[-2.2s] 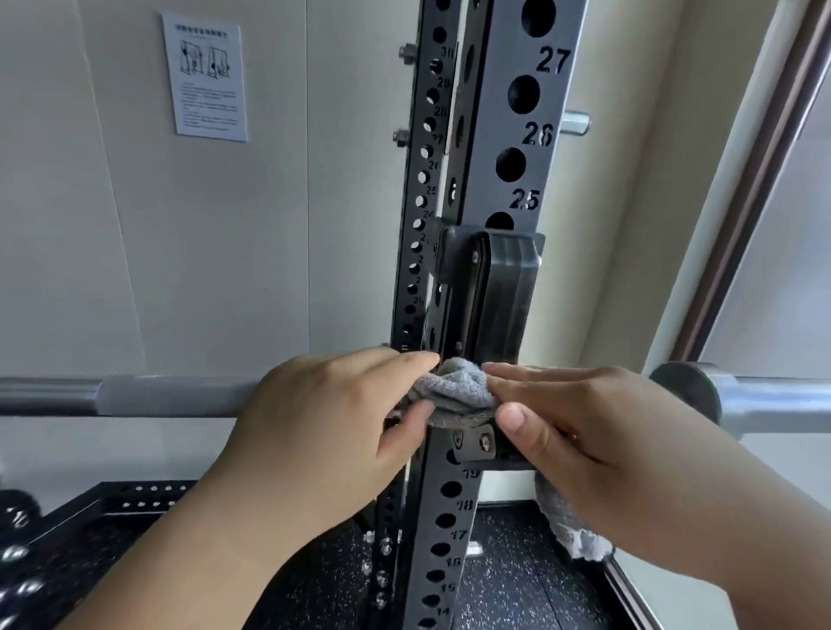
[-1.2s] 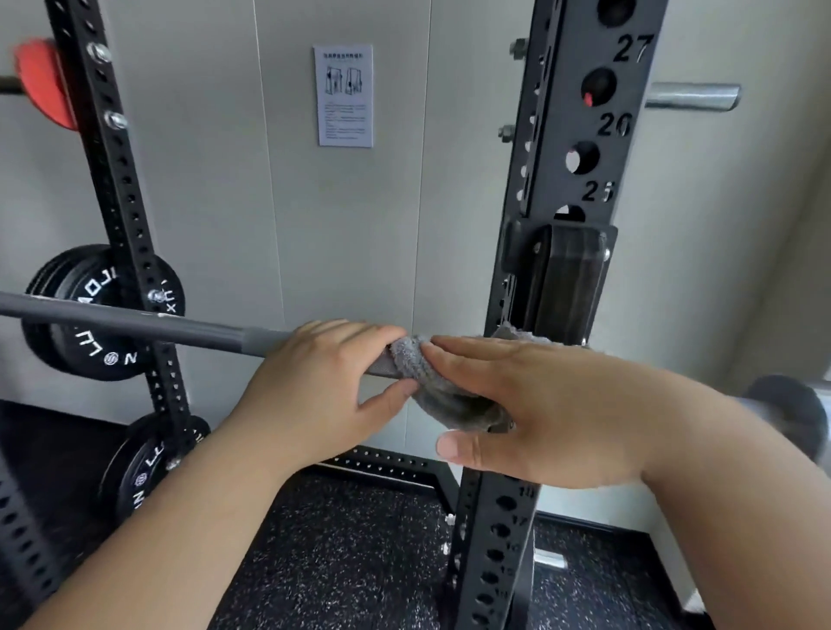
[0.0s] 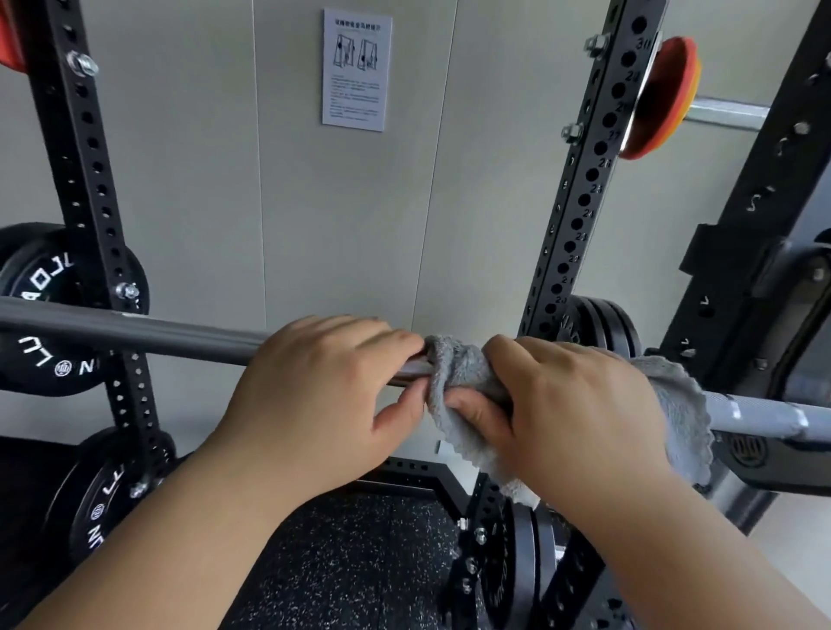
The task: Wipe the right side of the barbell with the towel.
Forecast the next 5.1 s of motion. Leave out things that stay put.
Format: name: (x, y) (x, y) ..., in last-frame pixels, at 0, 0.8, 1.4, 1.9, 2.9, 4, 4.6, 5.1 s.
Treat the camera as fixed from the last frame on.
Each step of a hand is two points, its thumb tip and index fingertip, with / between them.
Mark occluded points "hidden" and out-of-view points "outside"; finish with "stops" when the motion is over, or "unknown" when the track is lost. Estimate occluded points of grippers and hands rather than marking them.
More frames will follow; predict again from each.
gray towel: (470, 374) (462, 377) (381, 370) (278, 375) (383, 372) (241, 346) (308, 356) (345, 363)
left hand: (417, 379)/(413, 356) (378, 397)/(386, 348) (245, 380)/(257, 331) (222, 414)/(215, 322) (269, 423)/(245, 322) (61, 364)/(82, 303) (157, 348)/(150, 332) (225, 325)/(189, 345)
right hand: (451, 378)/(511, 393) (434, 377)/(502, 397) (360, 381)/(438, 387) (295, 383)/(307, 320) (378, 369)/(445, 380) (240, 356)/(268, 356) (317, 361)/(341, 366) (319, 378)/(389, 374)

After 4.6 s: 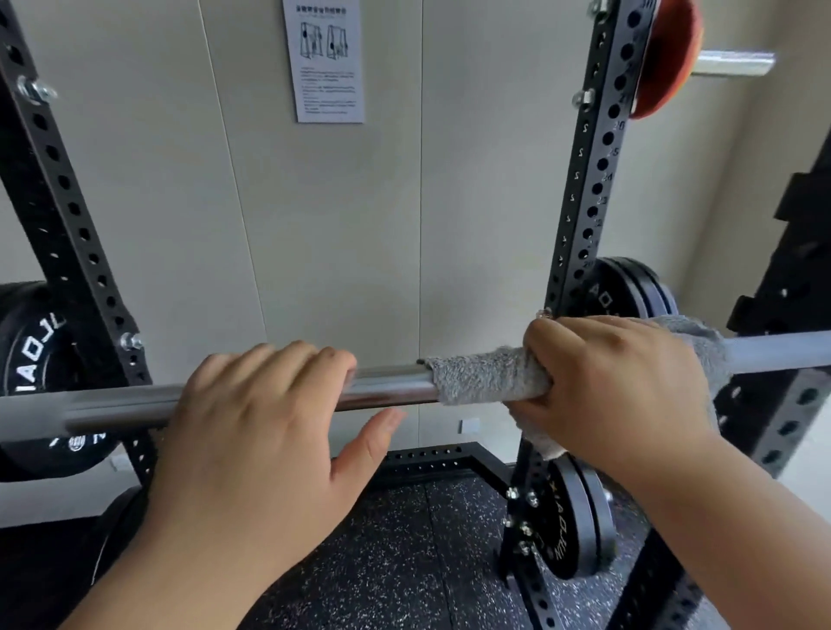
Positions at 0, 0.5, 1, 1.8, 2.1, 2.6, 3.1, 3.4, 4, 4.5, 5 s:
gray towel: (509, 374) (557, 373) (465, 380) (404, 386) (500, 377) (342, 389) (277, 399) (388, 394) (116, 407) (155, 404) (56, 415)
left hand: (381, 402)/(335, 386) (449, 362)/(385, 390) (439, 358)/(376, 387) (306, 380)/(258, 396) (310, 397)/(243, 411) (182, 434)/(137, 406) (174, 443)/(139, 400) (173, 444)/(124, 409) (89, 450)/(40, 410) outside outside
right hand: (521, 377)/(559, 377) (536, 394)/(608, 374) (509, 420)/(526, 388) (422, 420)/(451, 385) (351, 432)/(347, 391) (326, 393)/(382, 377) (228, 414)/(338, 388) (227, 445)/(220, 406) (129, 420)/(156, 400) (159, 409)/(205, 398) (23, 443)/(115, 406)

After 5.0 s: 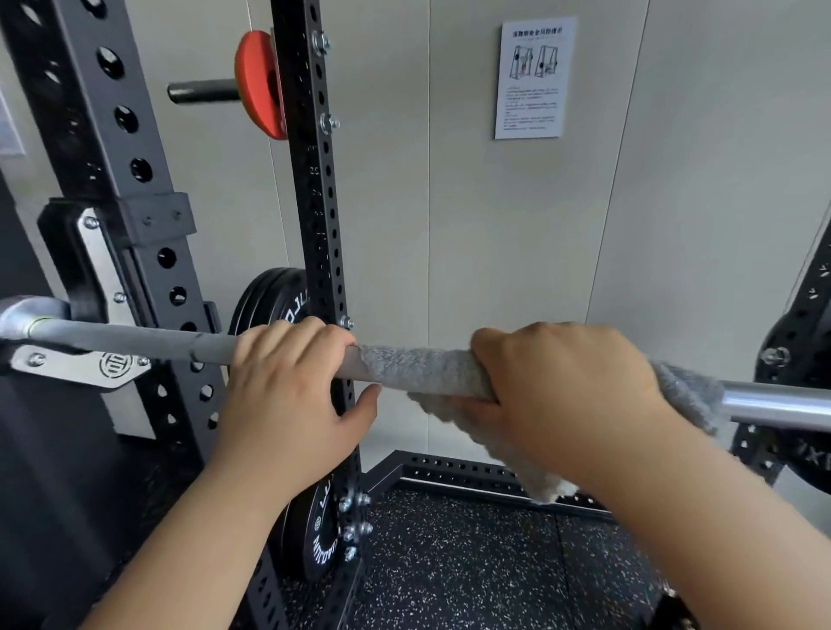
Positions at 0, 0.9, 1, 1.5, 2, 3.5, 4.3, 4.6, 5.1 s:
gray towel: (454, 373) (531, 376) (521, 378) (354, 362) (350, 362) (241, 347) (212, 349) (202, 348) (186, 346)
left hand: (369, 387)/(343, 360) (289, 363)/(265, 364) (291, 363)/(266, 363) (300, 367)/(275, 360) (304, 379)/(279, 361) (182, 348)/(171, 344) (172, 348)/(171, 343) (171, 369)/(178, 330) (1, 318)/(48, 310)
right hand: (436, 389)/(492, 373) (389, 352)/(390, 350) (383, 353)/(377, 345) (391, 353)/(400, 346) (361, 368)/(393, 355) (233, 356)/(265, 355) (182, 368)/(250, 354) (154, 371)/(244, 357) (157, 361)/(220, 348)

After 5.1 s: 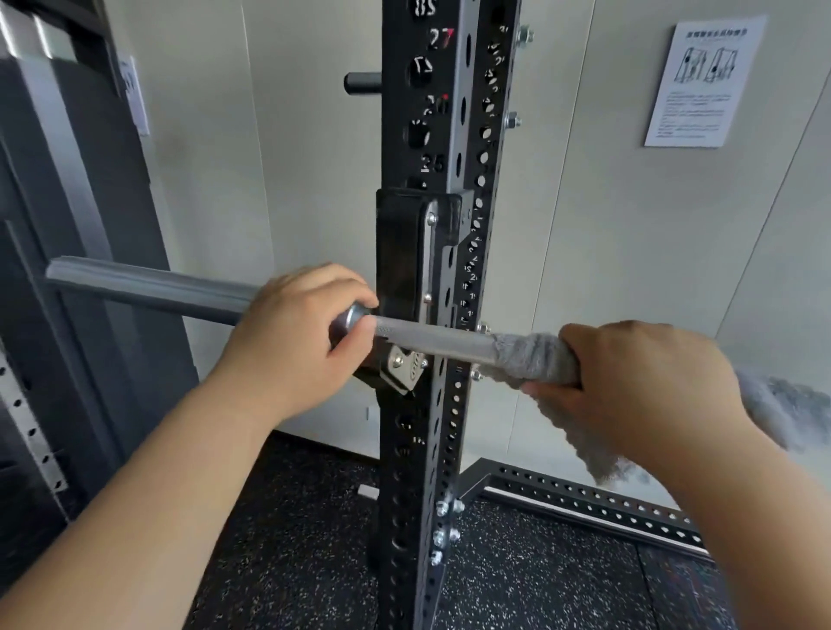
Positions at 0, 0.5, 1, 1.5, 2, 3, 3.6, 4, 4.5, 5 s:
gray towel: (545, 360) (457, 344) (442, 336) (448, 408) (442, 408) (441, 352) (404, 316) (403, 309) (399, 318) (395, 325)
left hand: (364, 313)/(375, 305) (350, 309)/(372, 301) (349, 308)/(370, 299) (349, 304)/(373, 297) (346, 305)/(372, 296) (334, 307)/(368, 293) (334, 305)/(366, 294) (335, 306)/(365, 293) (342, 308)/(365, 287) (347, 305)/(367, 286)
right hand: (517, 374)/(583, 366) (437, 363)/(500, 353) (425, 358)/(474, 348) (397, 307)/(427, 325) (400, 306)/(432, 330) (436, 322)/(480, 344) (401, 316)/(446, 337) (397, 344)/(413, 333) (416, 324)/(406, 325) (410, 324)/(400, 324)

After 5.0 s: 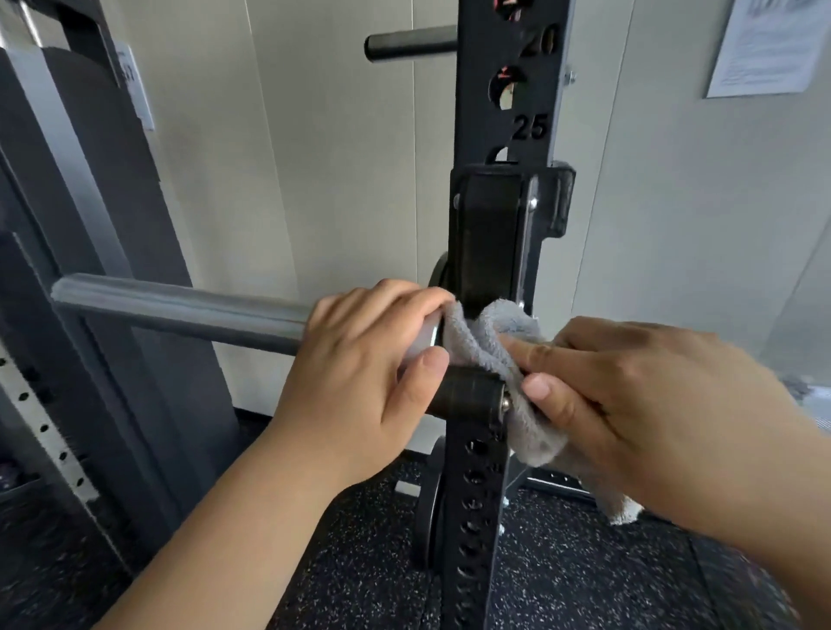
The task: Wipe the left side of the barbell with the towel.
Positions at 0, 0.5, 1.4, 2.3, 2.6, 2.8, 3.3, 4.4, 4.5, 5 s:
gray towel: (500, 353) (433, 339) (406, 300) (338, 306) (354, 312) (307, 326) (268, 330) (170, 306) (194, 298) (165, 305)
left hand: (436, 332)/(443, 296) (345, 347)/(344, 311) (291, 291)/(304, 288) (260, 287)/(244, 321) (254, 271)/(230, 311) (262, 259)/(235, 297) (143, 297)/(174, 284) (113, 280)/(132, 297) (113, 280)/(134, 296) (101, 288)/(129, 283)
right hand: (531, 356)/(498, 348) (423, 293)/(394, 274) (286, 381)/(369, 315) (300, 300)/(376, 327) (245, 319)/(305, 292) (301, 296)/(342, 322) (248, 296)/(304, 321) (145, 313)/(205, 287) (154, 299)/(235, 315) (143, 312)/(202, 298)

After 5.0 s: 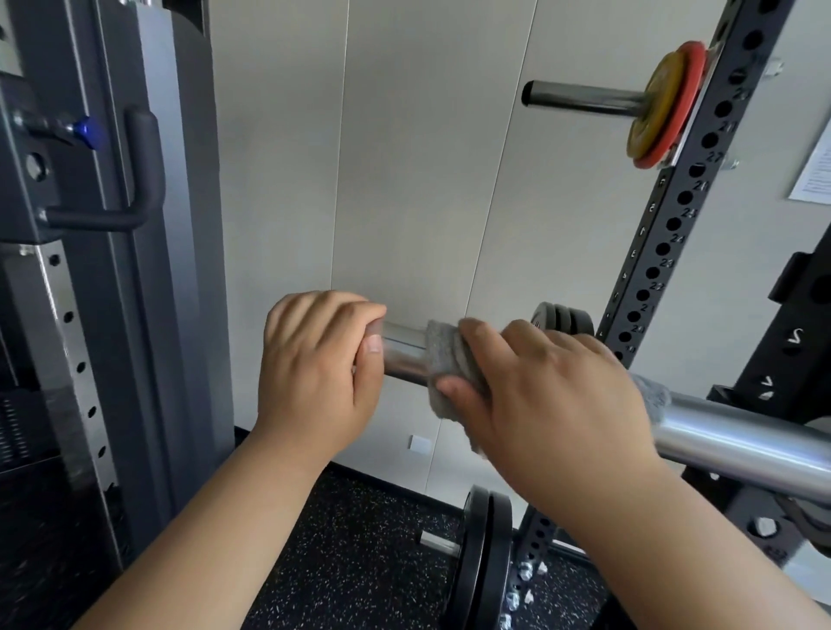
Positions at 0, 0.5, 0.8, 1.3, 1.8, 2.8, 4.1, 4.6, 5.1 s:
gray towel: (454, 360) (400, 348) (516, 415) (449, 360) (450, 362) (672, 402) (500, 350) (454, 347) (382, 329)
left hand: (367, 325)/(374, 318) (374, 278)/(340, 323) (335, 300)/(346, 314) (340, 282)/(339, 308) (379, 307)/(367, 329) (391, 294)/(345, 328) (381, 320)/(368, 334) (319, 293)/(353, 279) (308, 287)/(343, 311)
right hand: (450, 370)/(485, 354) (371, 392)/(434, 348) (482, 355)/(553, 382) (428, 405)/(478, 363) (419, 383)/(489, 369) (654, 400)/(706, 425) (479, 341)/(525, 384) (450, 331)/(479, 367) (372, 324)/(411, 337)

